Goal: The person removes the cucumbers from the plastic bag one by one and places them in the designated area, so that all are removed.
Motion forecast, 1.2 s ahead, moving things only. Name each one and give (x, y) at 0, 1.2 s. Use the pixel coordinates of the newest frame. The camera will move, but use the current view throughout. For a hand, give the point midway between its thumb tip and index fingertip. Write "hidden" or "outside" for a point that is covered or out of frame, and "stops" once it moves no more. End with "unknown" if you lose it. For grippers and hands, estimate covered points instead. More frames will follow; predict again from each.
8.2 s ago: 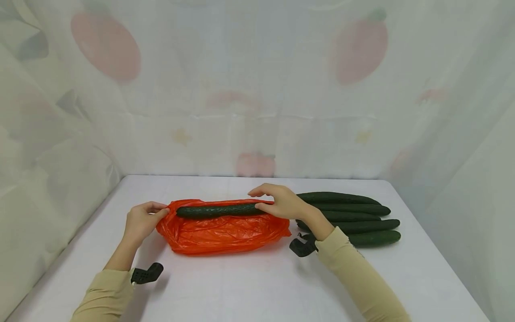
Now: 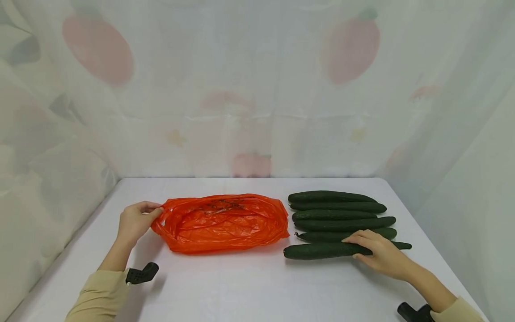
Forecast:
dark green cucumber: (343, 250) (356, 251)
right hand: (344, 252) (357, 253)

